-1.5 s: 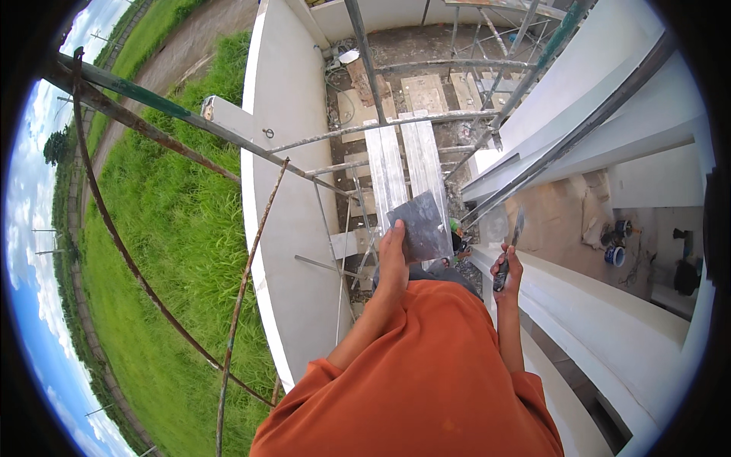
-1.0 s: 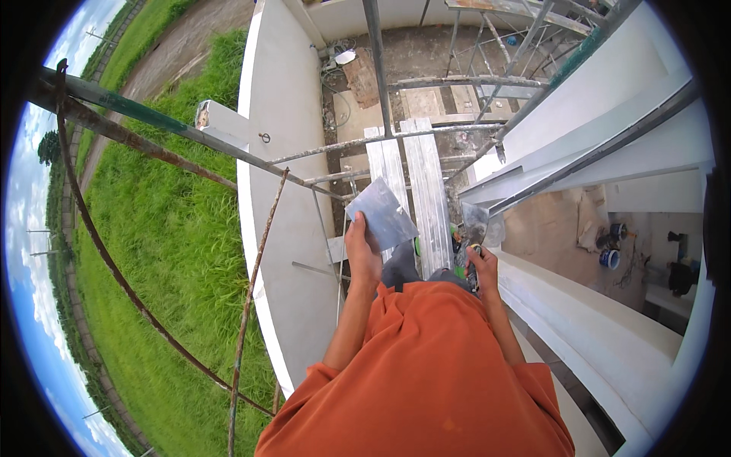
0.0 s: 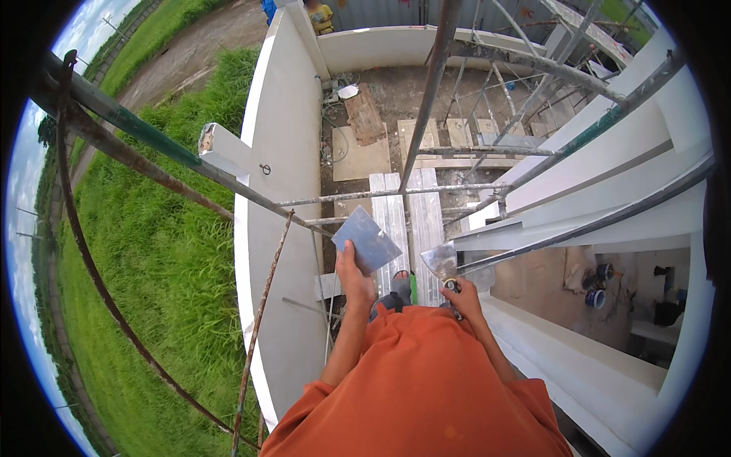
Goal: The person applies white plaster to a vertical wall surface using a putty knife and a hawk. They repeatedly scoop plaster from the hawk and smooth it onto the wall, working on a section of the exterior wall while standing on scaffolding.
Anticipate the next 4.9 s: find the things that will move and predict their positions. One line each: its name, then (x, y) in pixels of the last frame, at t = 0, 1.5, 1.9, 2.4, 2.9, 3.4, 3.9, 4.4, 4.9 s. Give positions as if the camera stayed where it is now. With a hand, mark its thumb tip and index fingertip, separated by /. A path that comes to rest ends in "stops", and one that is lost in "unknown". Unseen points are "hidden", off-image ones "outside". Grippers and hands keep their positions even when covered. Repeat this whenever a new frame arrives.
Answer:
square metal plate (hawk): (367, 240) (308, 245) (303, 191) (287, 180) (278, 166) (263, 89) (307, 55) (307, 36) (294, 26)
putty knife with black and yellow handle: (445, 274) (394, 182) (392, 156) (376, 167) (364, 167) (364, 167) (364, 163) (374, 101) (355, 72)
left hand: (346, 243)/(354, 237) (290, 247)/(298, 244) (285, 192)/(294, 191) (268, 183)/(276, 182) (280, 166)/(274, 169) (246, 85)/(254, 86) (290, 50)/(296, 53) (291, 37)/(299, 38) (281, 26)/(292, 29)
right hand: (442, 290)/(447, 289) (408, 198)/(409, 183) (405, 165)/(400, 147) (403, 156)/(395, 151) (396, 166)/(386, 153) (394, 167)/(388, 155) (395, 165)/(387, 155) (362, 113)/(365, 115) (346, 82)/(351, 90)

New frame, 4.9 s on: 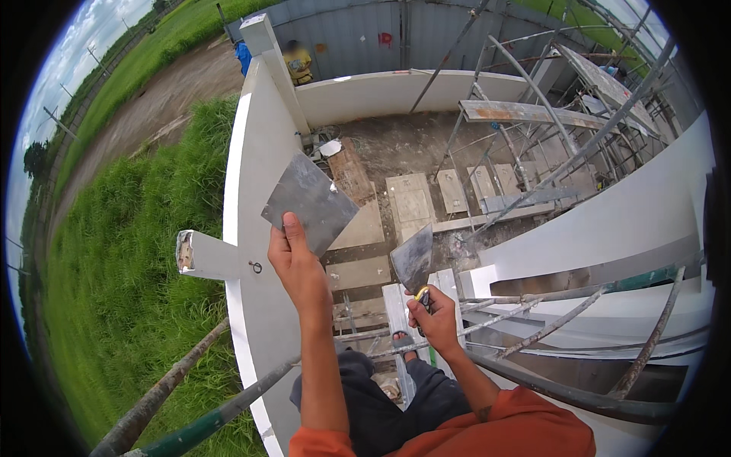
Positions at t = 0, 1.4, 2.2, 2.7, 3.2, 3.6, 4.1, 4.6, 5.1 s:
square metal plate (hawk): (310, 206) (276, 206) (361, 195) (345, 216) (350, 219) (342, 227) (345, 230) (334, 233) (342, 232)
putty knife with black and yellow handle: (416, 274) (530, 252) (403, 322) (379, 292) (387, 332) (384, 324) (390, 325) (377, 334) (354, 333)
left hand: (283, 213)/(304, 207) (278, 236)/(269, 217) (351, 227)/(346, 209) (318, 214)/(332, 206) (322, 214)/(338, 206) (314, 225)/(328, 216) (316, 227)/(331, 219) (308, 226)/(317, 222) (311, 226)/(320, 222)
right hand: (408, 301)/(412, 306) (517, 245)/(506, 239) (397, 338)/(401, 344) (370, 300)/(377, 301) (386, 345)/(392, 346) (386, 336)/(395, 332) (393, 338)/(401, 339) (380, 346)/(389, 346) (359, 347)/(365, 341)

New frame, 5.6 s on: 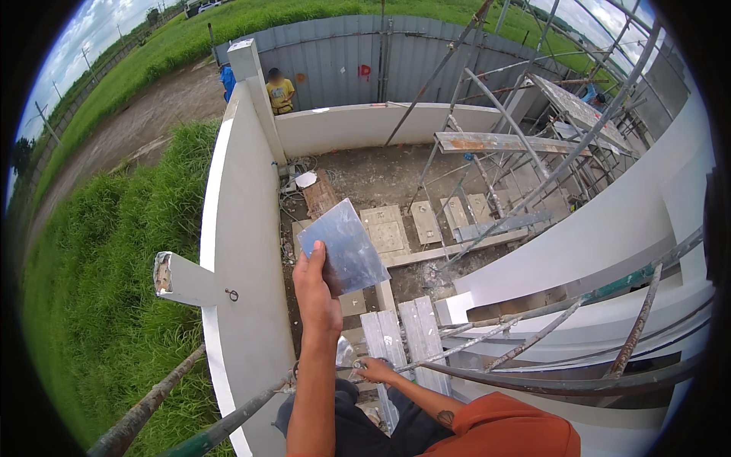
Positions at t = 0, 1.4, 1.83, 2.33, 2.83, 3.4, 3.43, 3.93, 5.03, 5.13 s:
square metal plate (hawk): (343, 248) (370, 254) (392, 251) (296, 334) (333, 427) outside outside outside outside outside
putty knife with black and yellow handle: (351, 358) (421, 265) (415, 269) (353, 336) (397, 386) (430, 401) (427, 404) (399, 407) (378, 414) (381, 425)
left hand: (315, 244)/(325, 237) (351, 245)/(357, 241) (374, 247)/(381, 245) (278, 340)/(285, 333) (319, 435)/(320, 426) outside outside outside outside outside
right hand: (352, 373)/(359, 374) (411, 296)/(407, 293) (412, 299)/(414, 295) (361, 365)/(362, 357) (412, 399)/(414, 391) (438, 414)/(443, 413) (436, 415)/(441, 415) (415, 409)/(421, 404) (393, 408)/(392, 402) (392, 420)/(390, 415)

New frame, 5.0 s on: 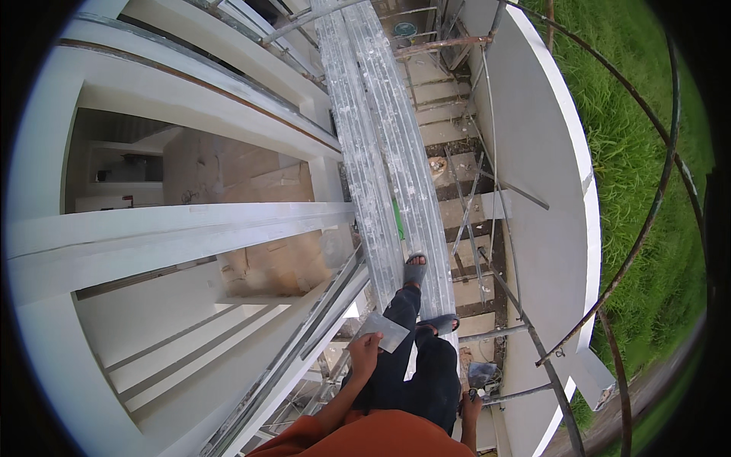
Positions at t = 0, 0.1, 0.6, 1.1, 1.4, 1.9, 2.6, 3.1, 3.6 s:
square metal plate (hawk): (380, 334) (370, 322) (342, 296) (343, 210) (335, 153) (301, 70) (276, 119) (259, 105) (232, 109)
putty knife with black and yellow handle: (477, 380) (478, 371) (482, 298) (485, 193) (413, 111) (378, 104) (340, 99) (314, 75) (203, 32)
left hand: (379, 333)/(382, 335) (369, 323)/(370, 322) (338, 304)/(325, 294) (335, 222)/(338, 226) (319, 166)/(324, 161) (285, 71)/(300, 75) (261, 125)/(272, 128) (244, 112)/(256, 118) (221, 114)/(231, 119)
right hand: (464, 392)/(463, 399) (468, 381)/(469, 387) (477, 316)/(482, 321) (489, 209)/(496, 215) (419, 126)/(425, 127) (368, 109)/(371, 104) (349, 100)/(354, 101) (317, 76)/(326, 75) (202, 40)/(204, 40)

